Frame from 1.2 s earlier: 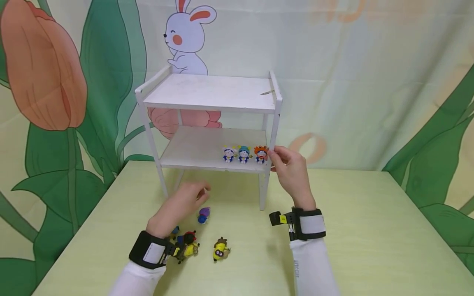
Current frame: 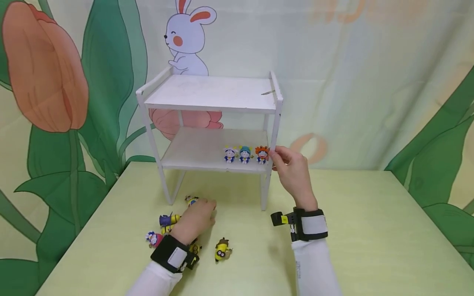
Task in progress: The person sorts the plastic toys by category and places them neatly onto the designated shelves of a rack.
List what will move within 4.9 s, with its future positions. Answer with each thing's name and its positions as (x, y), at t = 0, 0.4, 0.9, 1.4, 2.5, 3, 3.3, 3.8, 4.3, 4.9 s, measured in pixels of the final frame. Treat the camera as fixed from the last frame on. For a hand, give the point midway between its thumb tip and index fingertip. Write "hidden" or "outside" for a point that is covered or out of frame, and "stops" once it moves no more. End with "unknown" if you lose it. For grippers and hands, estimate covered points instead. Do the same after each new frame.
purple-hat Doraemon figurine: hidden (211, 209) (210, 198) (213, 188) (215, 164) (212, 156) stops
left hand: (211, 209) (210, 203) (214, 191) (217, 182) (219, 161) (214, 153) stops

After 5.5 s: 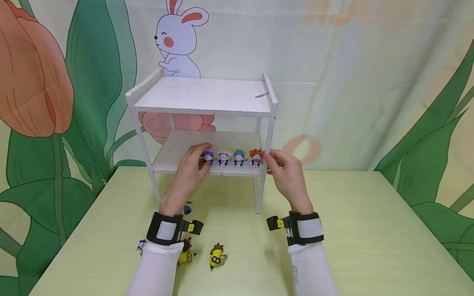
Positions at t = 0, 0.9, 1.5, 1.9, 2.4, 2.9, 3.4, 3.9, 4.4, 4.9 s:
left hand: (209, 154) (205, 152) (197, 157) (194, 165) (184, 182) (171, 204) (161, 225) (155, 238) stops

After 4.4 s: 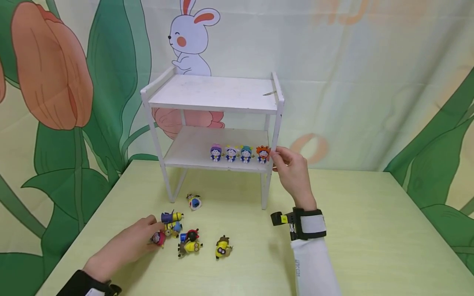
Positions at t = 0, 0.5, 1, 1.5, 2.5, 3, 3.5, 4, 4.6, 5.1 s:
pink-hat Doraemon figurine: (158, 238) (158, 240) (160, 238) (173, 226) (199, 188) (197, 158) (198, 150) stops
left hand: (167, 230) (166, 232) (168, 232) (181, 219) (205, 185) (203, 157) (203, 148) stops

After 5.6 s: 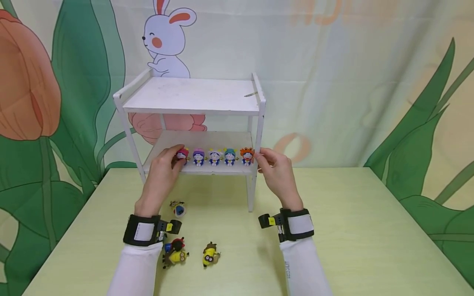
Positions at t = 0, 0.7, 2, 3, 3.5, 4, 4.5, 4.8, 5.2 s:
red-and-black-hat Doraemon figurine: (176, 245) (176, 245) (176, 245) hidden hidden (181, 233) (180, 231) (179, 224) (178, 227)
left hand: (185, 153) (181, 153) (189, 226) (185, 236) (184, 235) (185, 231) (182, 224) (183, 218) (188, 214)

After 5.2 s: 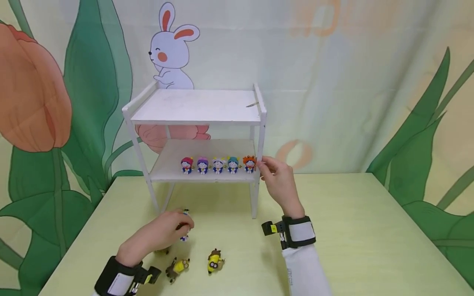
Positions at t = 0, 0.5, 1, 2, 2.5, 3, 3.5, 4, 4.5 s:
red-and-black-hat Doraemon figurine: (184, 233) (188, 225) (182, 213) (168, 175) (168, 165) (170, 165) stops
left hand: (193, 220) (194, 214) (187, 203) (173, 167) (172, 160) (176, 162) stops

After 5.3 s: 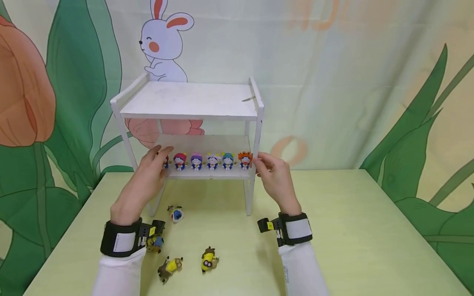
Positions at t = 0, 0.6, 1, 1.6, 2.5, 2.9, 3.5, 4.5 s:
left hand: (172, 158) (179, 165) (193, 179) (185, 190) (179, 197) (180, 201) (182, 205) (187, 199)

